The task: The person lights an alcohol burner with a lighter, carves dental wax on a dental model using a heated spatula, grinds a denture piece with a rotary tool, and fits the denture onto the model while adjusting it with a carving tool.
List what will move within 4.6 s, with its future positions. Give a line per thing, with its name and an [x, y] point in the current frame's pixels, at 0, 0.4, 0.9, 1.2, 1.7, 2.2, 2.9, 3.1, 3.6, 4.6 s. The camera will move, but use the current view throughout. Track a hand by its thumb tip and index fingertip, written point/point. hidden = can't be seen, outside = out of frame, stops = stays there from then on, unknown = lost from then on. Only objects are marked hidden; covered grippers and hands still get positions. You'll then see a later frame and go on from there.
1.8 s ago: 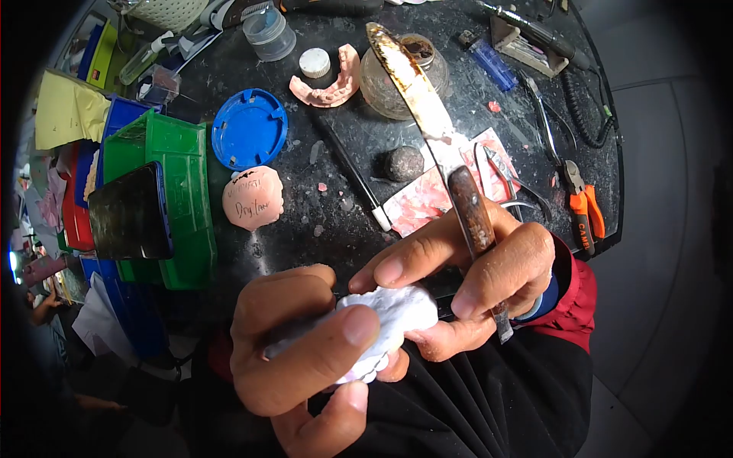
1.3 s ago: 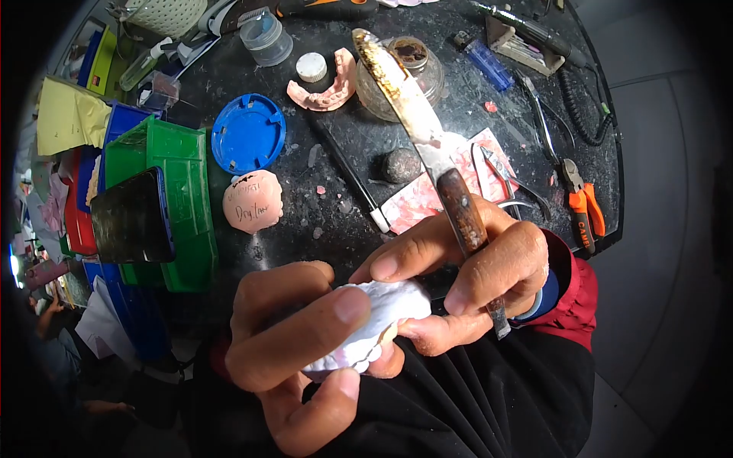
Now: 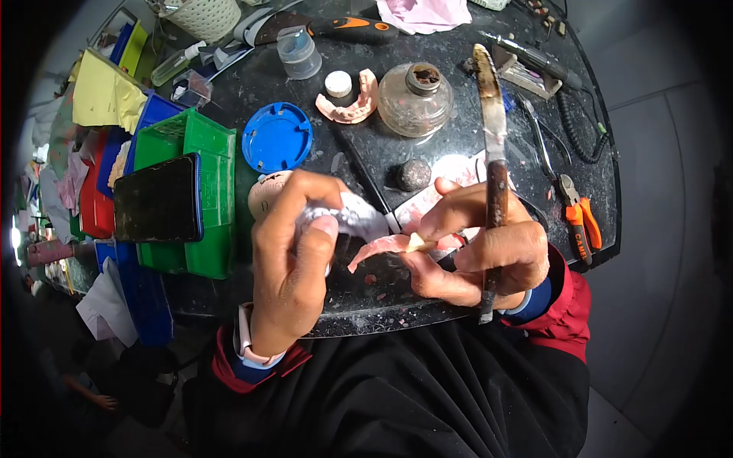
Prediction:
white plaster dental model: [347, 218] [338, 250] stops
pink partial denture: [387, 244] [404, 206] [411, 313] [415, 374] [329, 435] [220, 349] [271, 328] [280, 350] [433, 391] [603, 446]
wooden-handled wax knife: [496, 172] [538, 142] [572, 233] [603, 319] [527, 341] [475, 220] [434, 190] stops
corded rotary handpiece: [538, 61] [538, 61] [538, 61] [538, 61] [538, 61] [538, 61] [546, 63] [580, 53] [553, 18] outside
left hand: [328, 224]/[334, 209] [325, 256]/[327, 244] [326, 266]/[323, 240] [417, 397]/[373, 357] [372, 437]/[343, 436] [248, 374]/[226, 339] [287, 363]/[263, 326] [296, 375]/[280, 336] [423, 414]/[433, 373] [568, 441]/[608, 412]
right hand: [408, 261]/[456, 255] [427, 226]/[482, 235] [450, 330]/[506, 346] [442, 377]/[501, 411] [431, 414]/[454, 430] [481, 257]/[480, 246] [543, 71]/[545, 49] [570, 66]/[577, 38] [581, 68]/[588, 67] [539, 83]/[555, 78]

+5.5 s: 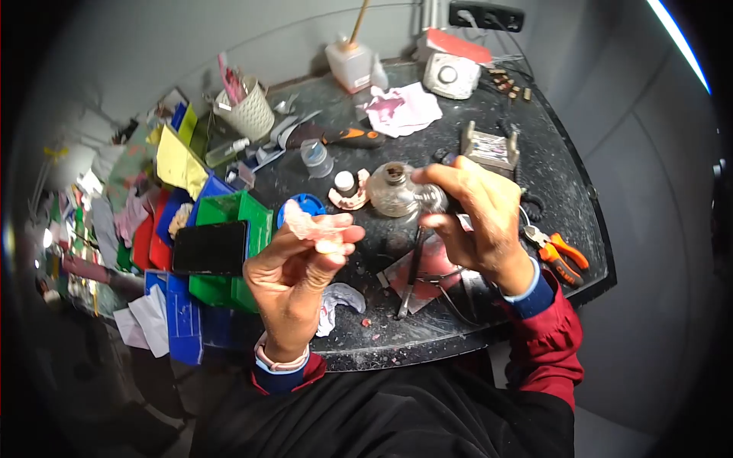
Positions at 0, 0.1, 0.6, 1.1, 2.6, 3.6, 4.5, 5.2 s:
pink partial denture: [313, 229] [311, 227] [365, 259] [371, 266] [372, 278] [350, 226] [375, 222] [310, 298]
corded rotary handpiece: [441, 200] [418, 222] [414, 251] [411, 258] [412, 269] [459, 221] [513, 188] [474, 130]
left hand: [341, 263]/[326, 226] [342, 261]/[325, 229] [372, 266]/[366, 255] [381, 274]/[374, 260] [379, 288]/[372, 272] [369, 266]/[345, 237] [375, 259]/[363, 227] [297, 322]/[296, 237]
right hand: [410, 226]/[423, 179] [390, 249]/[406, 205] [374, 282]/[420, 242] [376, 287]/[416, 245] [379, 293]/[419, 247] [394, 249]/[419, 207] [452, 178]/[470, 172] [475, 130]/[479, 121]

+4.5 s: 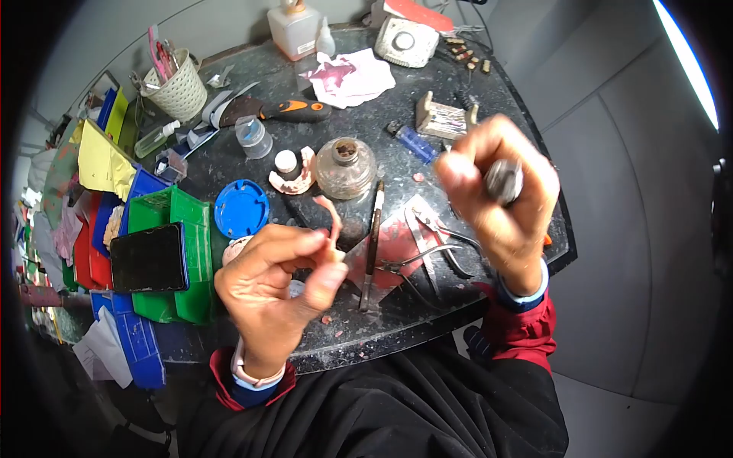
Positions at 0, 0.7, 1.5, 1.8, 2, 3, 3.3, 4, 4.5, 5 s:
white plaster dental model: [295, 290] [295, 290] [295, 290] [295, 290] [295, 290] [303, 300] [307, 302] [316, 303] stops
pink partial denture: [333, 224] [269, 334] [315, 359] [343, 317] [320, 307] [307, 308] [305, 315] [306, 313] [305, 311] [317, 310]
corded rotary handpiece: [504, 181] [433, 102] [446, 124] stops
left hand: [338, 269]/[320, 232] [260, 366]/[237, 257] [315, 374]/[287, 331] [264, 309]/[261, 284] [281, 310]/[278, 278] [294, 312]/[286, 286] [292, 316]/[284, 293] [291, 320]/[291, 298] [299, 321]/[294, 300] [300, 319]/[288, 305]
right hand: [435, 170]/[458, 162] [435, 102]/[440, 92] [347, 368]/[342, 362] [357, 324]/[360, 307] [341, 315]/[339, 301] [323, 311]/[327, 289] [326, 316]/[320, 297] [323, 312]/[324, 299] [324, 312]/[321, 291] [326, 323]/[347, 272]

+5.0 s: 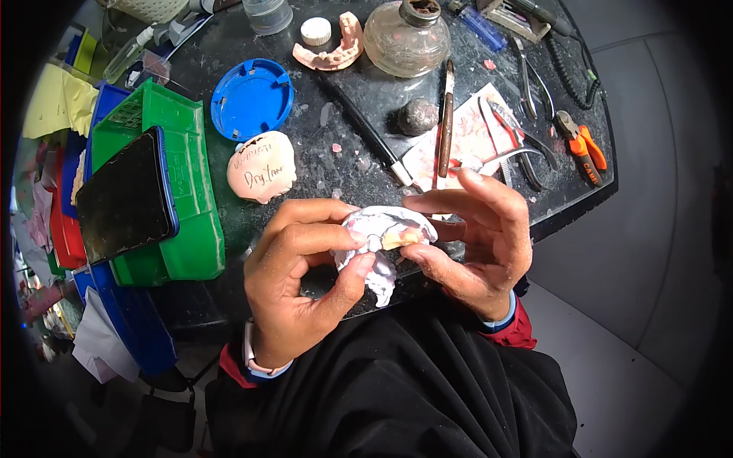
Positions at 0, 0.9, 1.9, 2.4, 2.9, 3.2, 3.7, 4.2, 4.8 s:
white plaster dental model: [378, 230] [373, 235] [359, 232] [359, 233] [366, 235] [368, 237] [368, 237] [368, 238] [352, 226]
pink partial denture: [400, 237] [397, 241] [377, 232] [381, 232] [376, 248] hidden hidden hidden [371, 235]
left hand: [367, 254]/[351, 233] [368, 256]/[355, 236] [362, 251]/[349, 224] [366, 256]/[357, 229] [369, 262]/[346, 236] [372, 261]/[350, 237] [371, 261]/[351, 238] [368, 262]/[351, 248] [353, 245]/[343, 195]
right hand: [410, 256]/[453, 173] [399, 252]/[421, 219] [383, 241]/[393, 217] [387, 237]/[391, 202] [382, 260]/[375, 229] [390, 255]/[376, 232] [391, 261]/[376, 234] [392, 266]/[376, 236] [381, 244]/[378, 216]

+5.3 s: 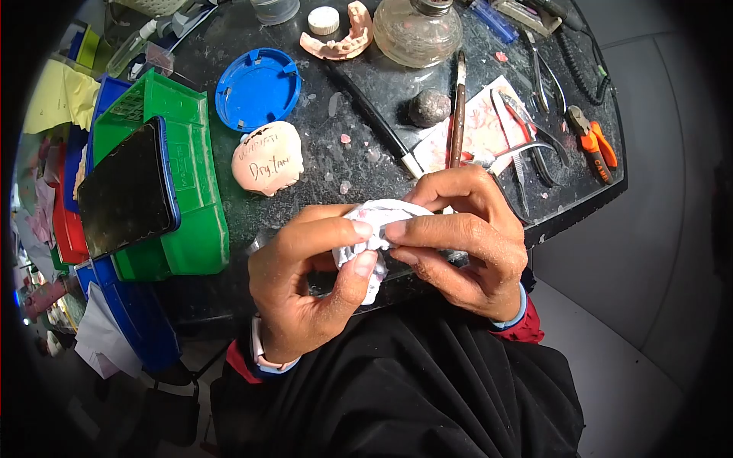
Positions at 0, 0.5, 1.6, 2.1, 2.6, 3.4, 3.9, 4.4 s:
white plaster dental model: [373, 226] [385, 228] [381, 222] [375, 221] [369, 223] [372, 237] stops
pink partial denture: [397, 234] [413, 241] [405, 235] hidden hidden [400, 254] [403, 253] [406, 251]
left hand: [365, 256]/[349, 223] [367, 253]/[357, 227] [360, 246]/[353, 219] [362, 245]/[354, 222] [369, 251]/[357, 226] [368, 261]/[365, 241] [373, 262]/[365, 242] [365, 264]/[355, 239]
right hand: [398, 255]/[395, 227] [409, 260]/[424, 216] [411, 241]/[421, 193] [415, 245]/[393, 226] [419, 249]/[388, 223] [427, 258]/[393, 234] [422, 258]/[390, 242] [414, 259]/[409, 226]

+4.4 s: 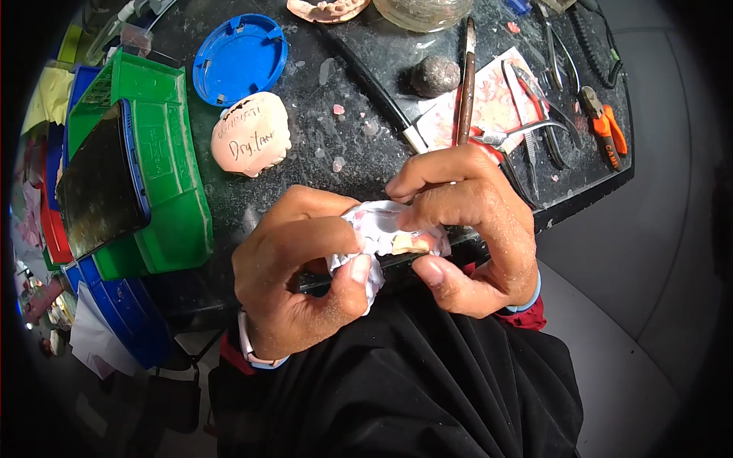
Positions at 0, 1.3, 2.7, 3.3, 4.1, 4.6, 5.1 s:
white plaster dental model: [374, 231] [364, 216] [358, 241] [347, 238] [365, 238] [367, 238] [385, 255]
pink partial denture: [410, 244] [392, 218] [381, 242] [359, 242] [401, 237] [408, 257] [414, 279]
left hand: [362, 257]/[350, 230] [349, 240]/[330, 206] [338, 240]/[332, 212] [361, 250]/[347, 219] [365, 250]/[362, 226] [364, 259]/[353, 230] [378, 281]/[370, 264]
right hand: [420, 253]/[414, 215] [401, 227]/[399, 183] [395, 281]/[401, 230] [396, 237]/[392, 210] [409, 252]/[390, 219] [412, 261]/[393, 231] [433, 285]/[426, 255]

